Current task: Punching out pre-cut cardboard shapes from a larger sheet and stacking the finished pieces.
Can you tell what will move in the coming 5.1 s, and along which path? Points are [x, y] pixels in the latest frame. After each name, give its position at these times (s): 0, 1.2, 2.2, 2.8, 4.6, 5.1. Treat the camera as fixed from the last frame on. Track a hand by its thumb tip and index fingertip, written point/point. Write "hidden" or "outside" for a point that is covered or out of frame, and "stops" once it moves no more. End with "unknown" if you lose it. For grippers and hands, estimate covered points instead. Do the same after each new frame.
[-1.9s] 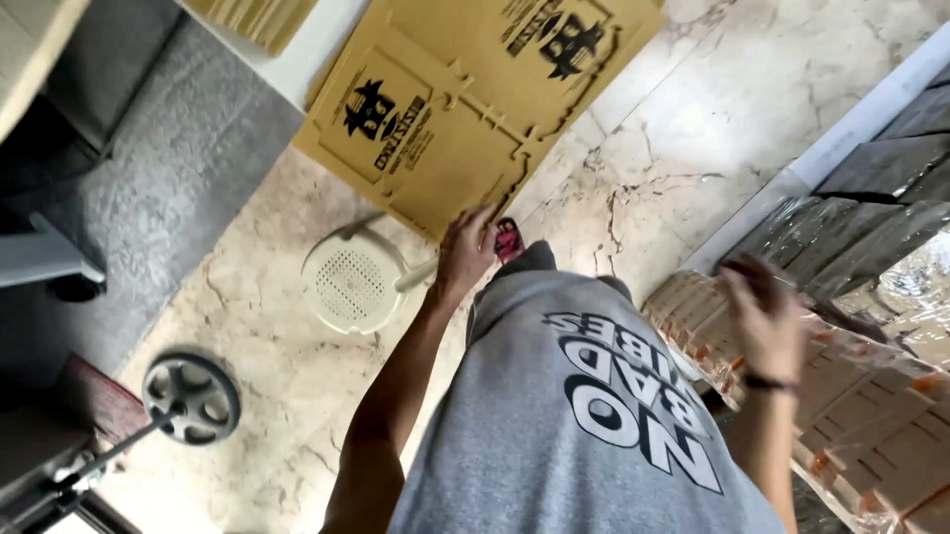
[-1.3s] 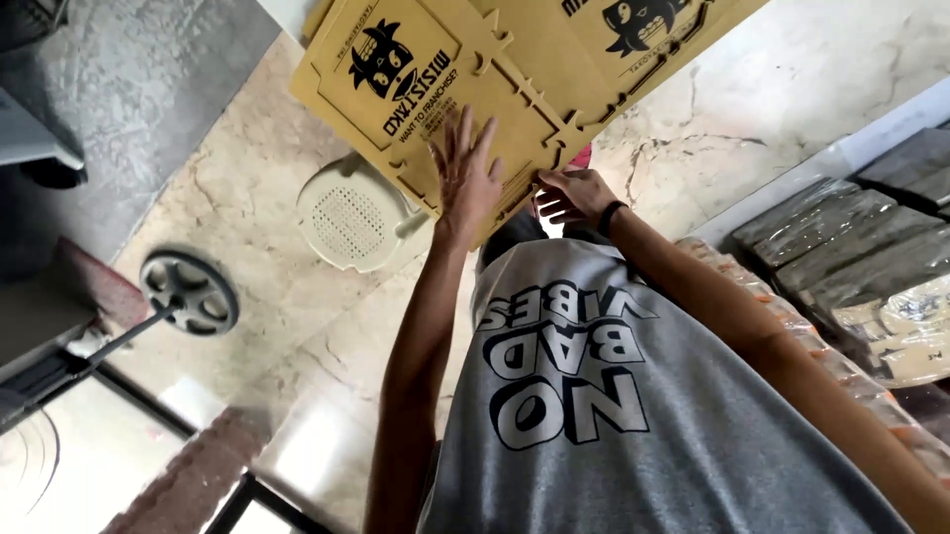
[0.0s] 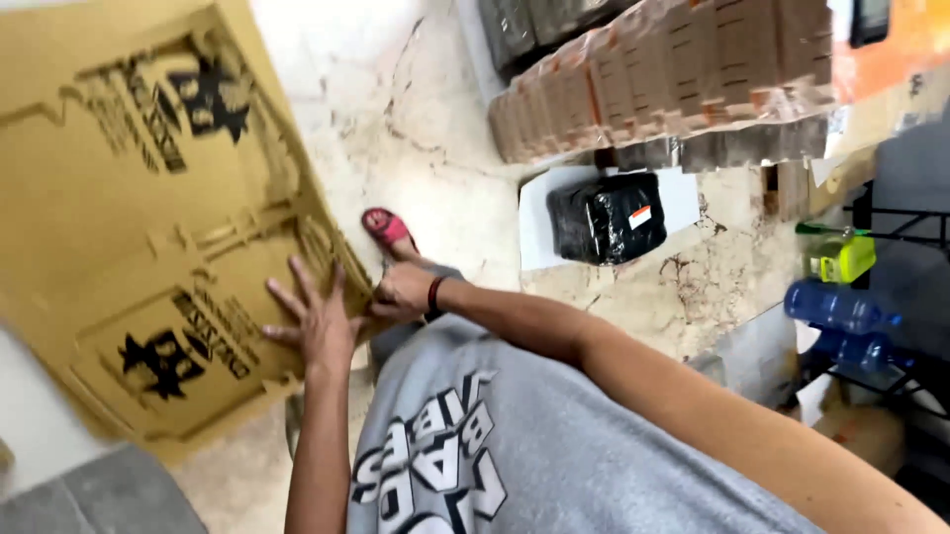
die-cut cardboard sheet frames: [156, 237] [196, 271] [176, 264] [176, 256] [152, 231] [115, 250]
printed cardboard box blanks: [208, 334] [236, 312] [235, 306] [236, 303] [215, 301] [196, 310]
left hand: [367, 320]/[343, 261] [342, 295]/[304, 241] [348, 286]/[322, 230] [323, 307]/[322, 229] [331, 264]/[312, 278] [284, 281]/[271, 294]
right hand: [366, 308]/[395, 303] [363, 292]/[385, 306] [368, 274]/[389, 297] [366, 285]/[390, 305] unknown

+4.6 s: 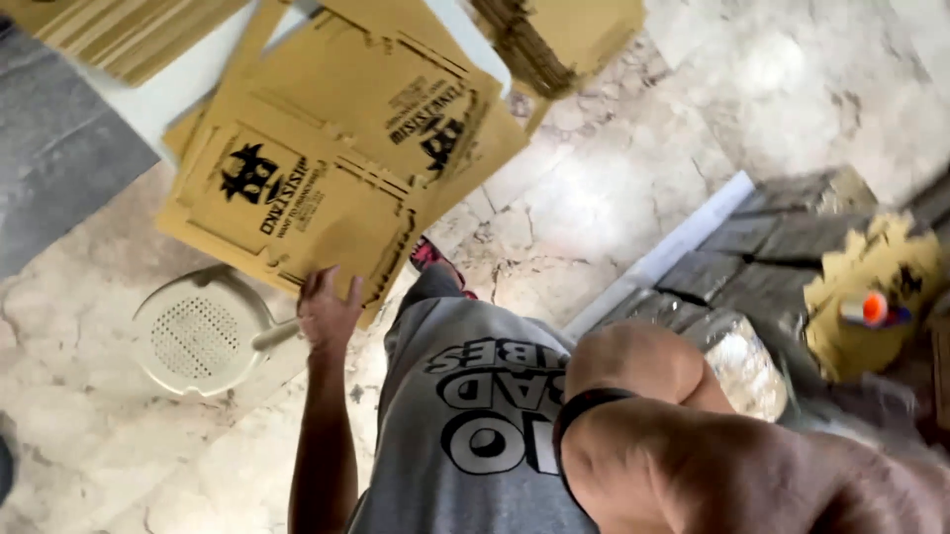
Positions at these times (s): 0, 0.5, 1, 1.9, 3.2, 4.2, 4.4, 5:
die-cut cardboard sheet frames: [338, 148] [313, 130] [325, 142] [328, 147] [333, 135] [336, 143] stops
printed cardboard box blanks: [297, 200] [281, 187] [294, 197] [299, 205] [297, 195] [300, 203] stops
left hand: [357, 275]/[340, 264] [330, 245]/[315, 239] [320, 259]/[284, 254] [293, 262]/[252, 241] [287, 280]/[273, 249] [286, 282]/[270, 251] [287, 274]/[267, 244] [286, 273]/[270, 246]

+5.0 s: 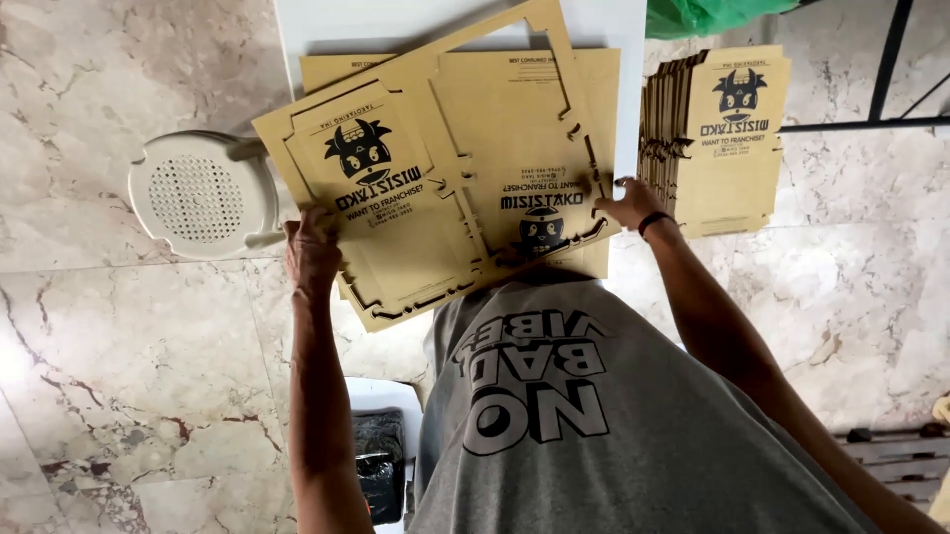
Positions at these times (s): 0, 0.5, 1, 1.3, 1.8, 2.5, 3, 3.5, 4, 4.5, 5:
die-cut cardboard sheet frames: [442, 166] [442, 168] [456, 173] [460, 179] [459, 187] [476, 180] [477, 186] [481, 154] [472, 184] [464, 179] [476, 185]
printed cardboard box blanks: [378, 200] [381, 202] [384, 201] [381, 206] [389, 211] [399, 214] stops
left hand: [328, 244]/[329, 212] [332, 224]/[327, 206] [331, 243]/[338, 216] [325, 238]/[324, 215] [332, 240]/[342, 219] [309, 248]/[316, 206] [323, 226]/[331, 196] [286, 216]/[307, 185] [322, 221]/[336, 197] [315, 225]/[331, 196] [331, 217]/[326, 198]
right hand: [594, 198]/[620, 180] [578, 177]/[588, 122] [594, 142]/[565, 114] [602, 147]/[573, 121] [597, 173]/[573, 141] [654, 157]/[629, 114] [635, 141]/[606, 117] [666, 120]/[643, 84] [605, 165]/[584, 137] [593, 170]/[577, 140] [641, 142]/[611, 111]

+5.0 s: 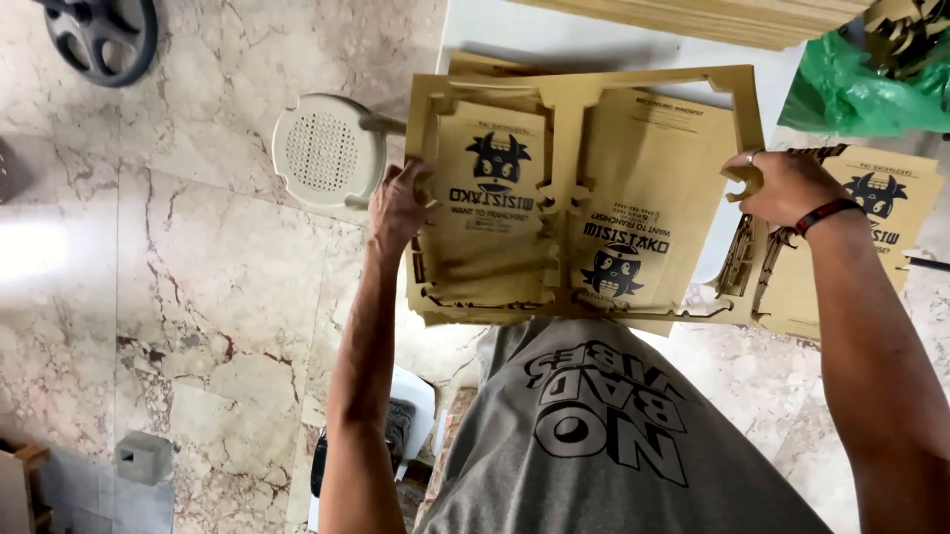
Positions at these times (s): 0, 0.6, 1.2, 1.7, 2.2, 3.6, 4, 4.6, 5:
left hand: [428, 190]/[431, 173] [435, 208]/[449, 180] [421, 193]/[439, 174] [433, 214]/[449, 184] [423, 205]/[435, 156] [433, 195]/[456, 176] [424, 199]/[445, 178] [420, 205]/[436, 181] [398, 179]/[418, 163]
right hand: [745, 204]/[722, 169] [714, 211]/[695, 183] [726, 201]/[712, 163] [743, 202]/[721, 172] [760, 209]/[738, 167] [720, 222]/[711, 184] [699, 226]/[689, 197] [689, 222]/[684, 190] [706, 219]/[696, 185]

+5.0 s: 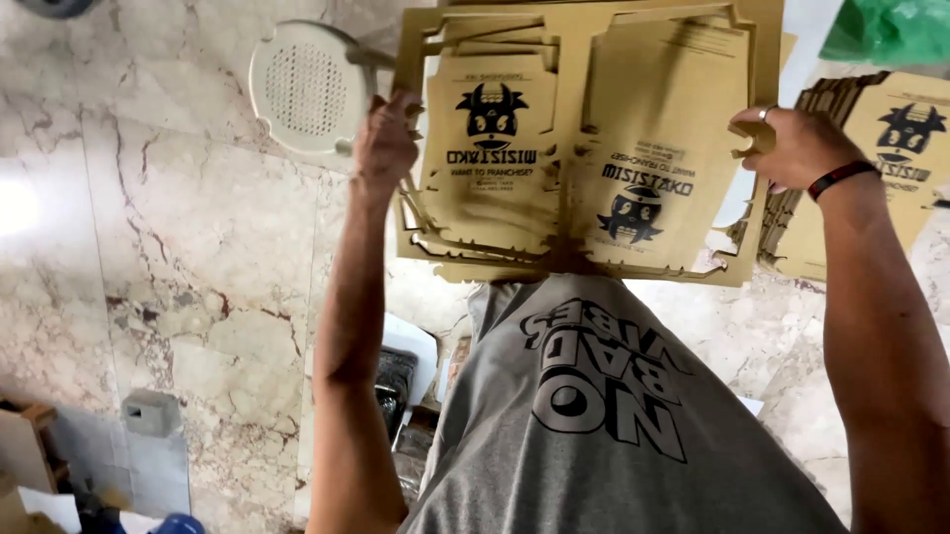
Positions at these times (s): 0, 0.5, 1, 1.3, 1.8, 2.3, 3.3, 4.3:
die-cut cardboard sheet frames: [572, 141] [584, 150] [583, 160] [586, 166] [585, 168] [587, 167] [588, 174] [635, 166]
left hand: [401, 122]/[423, 103] [448, 167]/[450, 137] [429, 169]/[453, 147] [433, 153]/[449, 138] [445, 171]/[457, 155] [433, 188]/[452, 147] [427, 191]/[453, 153] [450, 160]/[476, 129]
right hand: [747, 160]/[736, 121] [724, 182]/[715, 144] [747, 180]/[720, 145] [746, 184]/[726, 146] [747, 184]/[723, 153] [744, 196]/[718, 158] [752, 195]/[724, 162] [792, 201]/[781, 162]

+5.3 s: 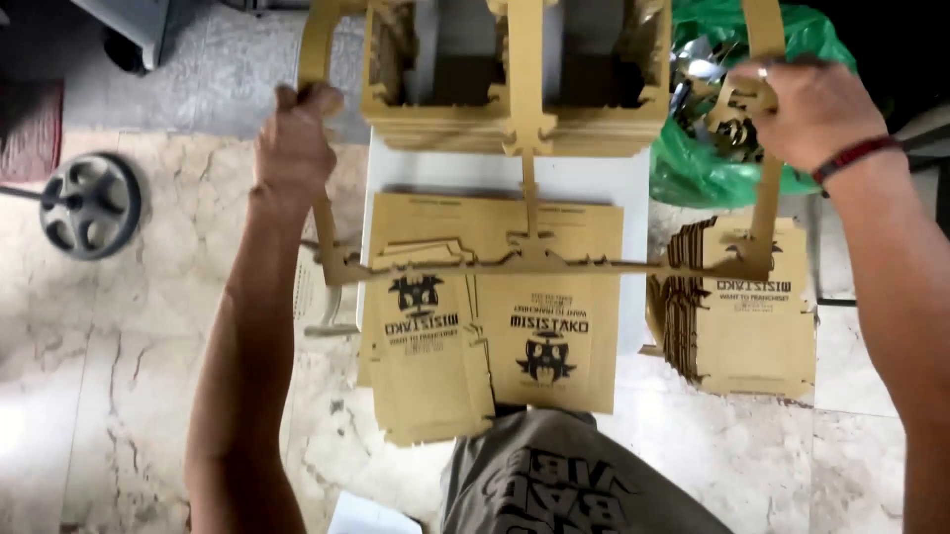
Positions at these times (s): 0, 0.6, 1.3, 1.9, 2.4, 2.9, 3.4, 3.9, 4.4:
die-cut cardboard sheet frames: [527, 104] outside [515, 0] [531, 53] stops
printed cardboard box blanks: [427, 341] [427, 341] [427, 341] [437, 327] [462, 365] [628, 366] [764, 303] [755, 291] [764, 291]
left hand: [300, 145]/[339, 105] outside [389, 17]/outside [419, 402]/[401, 395] [436, 434]/[433, 431] [578, 435]/[569, 412] [723, 364]/[682, 338] [733, 351]/[693, 323] [549, 356]/[558, 341]
right hand: [758, 110]/[732, 76] outside [641, 7]/outside [506, 398]/[515, 370] [513, 403]/[535, 382] [693, 426]/[698, 415] [823, 357]/[836, 352] [782, 355]/[803, 343] [691, 375]/[694, 371]

